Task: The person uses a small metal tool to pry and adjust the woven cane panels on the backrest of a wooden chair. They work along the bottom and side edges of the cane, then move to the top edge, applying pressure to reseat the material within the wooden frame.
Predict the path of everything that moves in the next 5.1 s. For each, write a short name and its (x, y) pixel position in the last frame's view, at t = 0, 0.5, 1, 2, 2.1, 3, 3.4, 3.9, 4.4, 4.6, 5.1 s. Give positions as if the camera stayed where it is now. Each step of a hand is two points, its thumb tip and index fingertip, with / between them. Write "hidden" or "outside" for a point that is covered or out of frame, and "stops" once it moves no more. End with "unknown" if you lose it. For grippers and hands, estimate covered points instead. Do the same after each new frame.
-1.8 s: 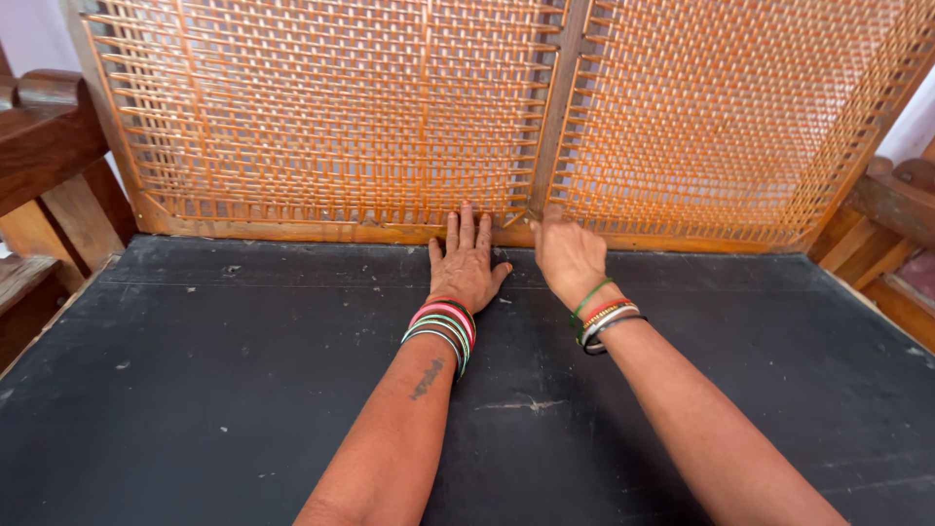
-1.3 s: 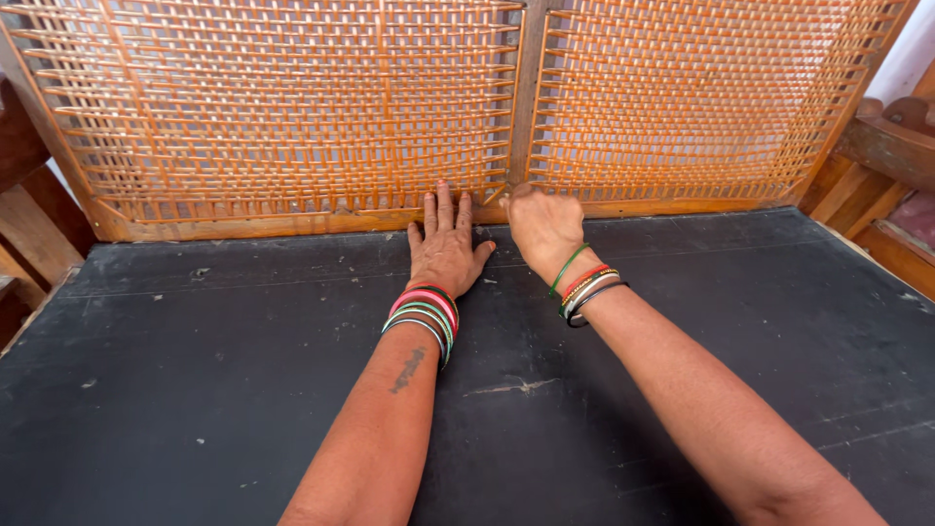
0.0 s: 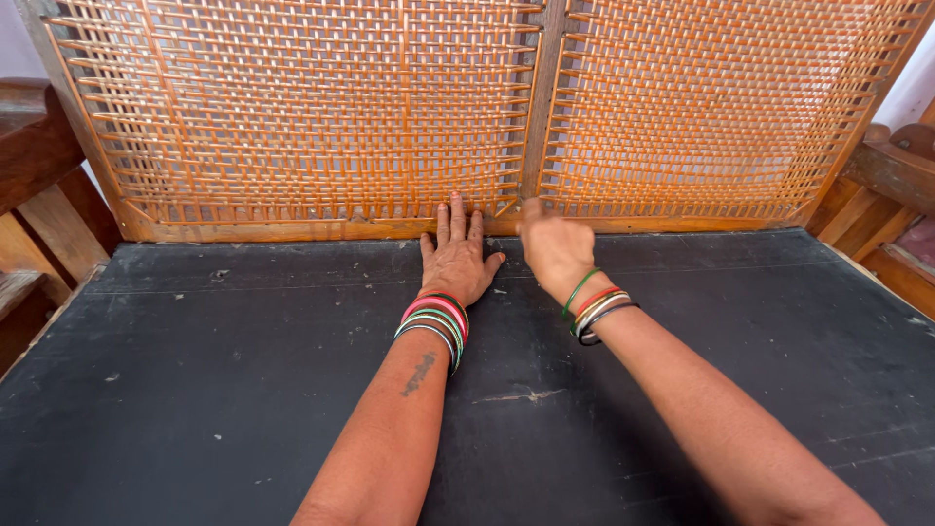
small metal tool: (524, 206) (551, 198) (530, 195) (523, 189) (526, 192) (523, 189) (524, 190) (526, 191) (610, 193) (646, 194) (667, 233)
left hand: (502, 256)/(475, 209) (500, 256)/(475, 209) (501, 256)/(474, 211) (499, 256)/(472, 213) (499, 256)/(472, 213) (500, 256)/(464, 212) (501, 256)/(467, 210) (501, 257)/(470, 211) (505, 255)/(473, 212) (518, 261)/(494, 208) (626, 270)/(582, 225)
right hand: (521, 227)/(535, 219) (556, 208)/(566, 209) (535, 217)/(545, 210) (533, 204)/(535, 186) (525, 197)/(542, 188) (537, 204)/(536, 190) (525, 213)/(534, 189) (522, 197)/(546, 203) (554, 210)/(563, 208) (659, 197)/(671, 199) (682, 241)/(688, 241)

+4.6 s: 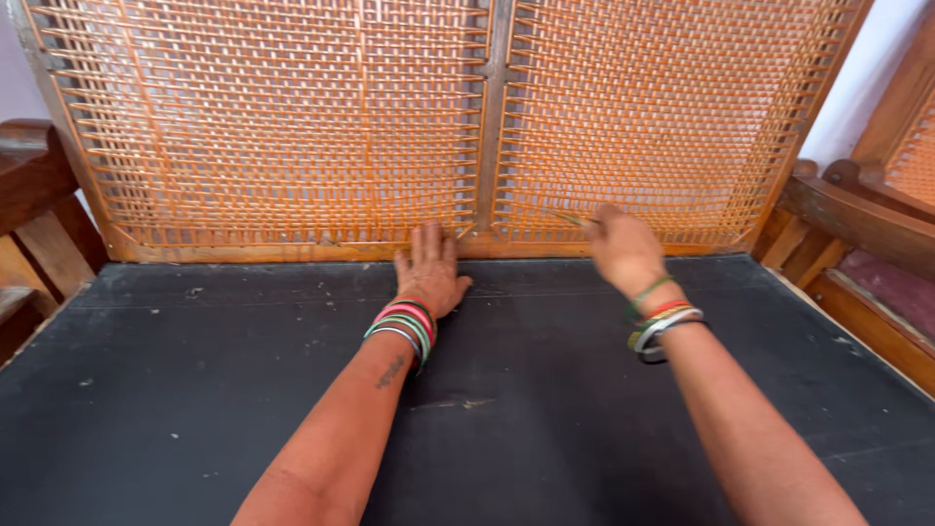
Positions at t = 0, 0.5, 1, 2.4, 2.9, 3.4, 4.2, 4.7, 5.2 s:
small metal tool: (576, 219) (605, 255) (600, 257) (593, 251) (594, 252) (538, 249) (520, 260) (508, 257) (495, 252)
left hand: (469, 280)/(448, 234) (565, 288)/(529, 248) (565, 287)/(529, 250) (540, 278)/(500, 248) (535, 277)/(495, 242) (529, 279)/(492, 243) (502, 255)/(508, 241) (506, 254)/(499, 245) (498, 275)/(484, 260)
right hand: (585, 221)/(598, 224) (617, 261)/(624, 262) (610, 266)/(620, 267) (604, 249)/(618, 261) (600, 256)/(620, 261) (540, 253)/(545, 248) (516, 261)/(521, 246) (519, 266)/(507, 254) (549, 274)/(549, 252)

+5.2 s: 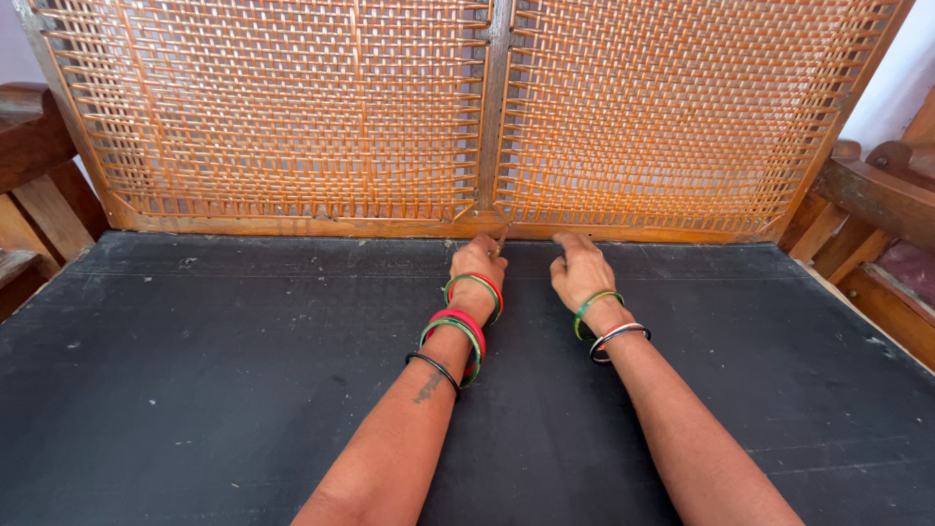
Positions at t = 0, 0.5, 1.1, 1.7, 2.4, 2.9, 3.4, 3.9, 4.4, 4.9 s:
left hand: (505, 258)/(492, 242) (502, 249)/(493, 241) (502, 256)/(485, 254) (503, 253)/(497, 239) (494, 245)/(477, 241) (503, 244)/(496, 240) (506, 238)/(508, 236) (503, 243)/(495, 238) (502, 250)/(503, 237) (495, 249)/(485, 240)
right hand: (559, 260)/(560, 236) (537, 271)/(548, 253) (537, 269)/(548, 251) (536, 269)/(547, 251) stops

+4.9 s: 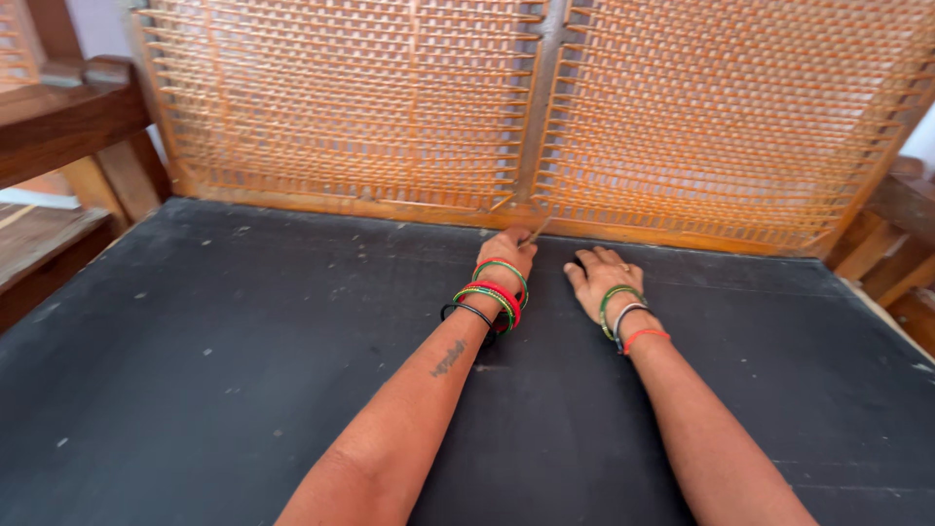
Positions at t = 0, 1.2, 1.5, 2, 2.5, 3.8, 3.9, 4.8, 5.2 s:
small metal tool: (535, 234) (408, 303) (394, 304) (410, 259) (418, 254) (536, 310) (539, 300) (722, 289) (715, 290)
left hand: (535, 244)/(527, 235) (430, 316)/(418, 297) (418, 314)/(401, 300) (418, 274)/(398, 233) (419, 267)/(417, 244) (528, 321)/(526, 300) (519, 320)/(513, 270) (544, 337)/(522, 286) (649, 342)/(627, 283)
right hand: (569, 267)/(581, 251) (469, 300)/(462, 277) (413, 328)/(400, 289) (410, 299)/(404, 251) (421, 279)/(421, 247) (532, 317)/(527, 296) (534, 315)/(532, 297) (728, 287)/(728, 273) (726, 292)/(719, 281)

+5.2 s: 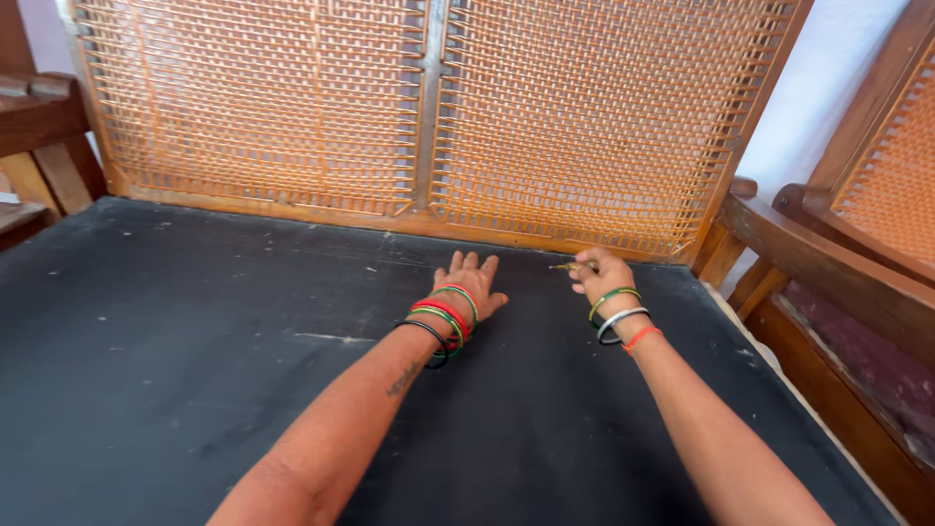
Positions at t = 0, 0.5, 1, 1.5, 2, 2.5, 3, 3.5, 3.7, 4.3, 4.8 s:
small metal tool: (576, 266) (573, 244) (567, 242) (573, 237) (569, 237) (572, 238) stops
left hand: (504, 300)/(492, 254) (527, 274)/(502, 236) (529, 272)/(503, 243) (524, 269)/(505, 250) (524, 269)/(504, 249) (526, 272)/(509, 248) (550, 267)/(534, 240) (536, 263)/(505, 226) (538, 266)/(508, 232) (550, 291)/(527, 284) (551, 288)/(532, 279)
right hand: (583, 267)/(578, 258) (584, 264)/(579, 252) (581, 262)/(573, 249) (578, 241)/(591, 248) (572, 250)/(578, 242) (579, 237)/(590, 250) (578, 255)/(587, 245) (580, 244)/(596, 246) (577, 240)/(592, 233) (579, 245)/(590, 240) (573, 241)/(591, 244)

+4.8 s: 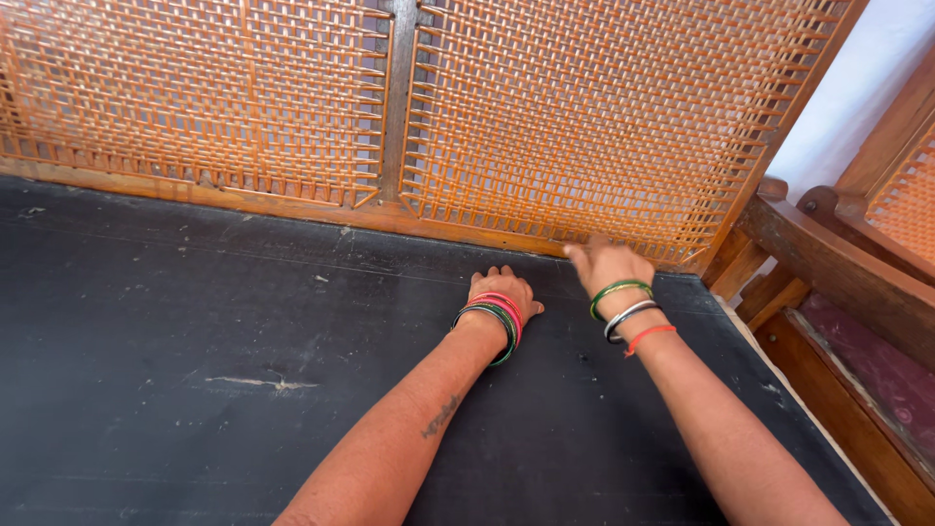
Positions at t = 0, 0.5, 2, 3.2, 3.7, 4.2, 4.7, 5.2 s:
small metal tool: (576, 245) (582, 257) (594, 243) (574, 251) (571, 256) (573, 255) (519, 258) (487, 250)
left hand: (541, 308)/(517, 292) (541, 298)/(520, 277) (511, 254)/(541, 245) (521, 298)/(489, 260) (520, 301)/(487, 261) (520, 302)/(489, 261) (536, 259)/(524, 285) (475, 245)/(466, 249)
right hand: (570, 250)/(592, 255) (594, 245)/(601, 268) (611, 239)/(613, 250) (579, 260)/(587, 250) (570, 262)/(585, 260) (575, 260)/(586, 258) (530, 277)/(529, 269) (556, 280)/(564, 263)

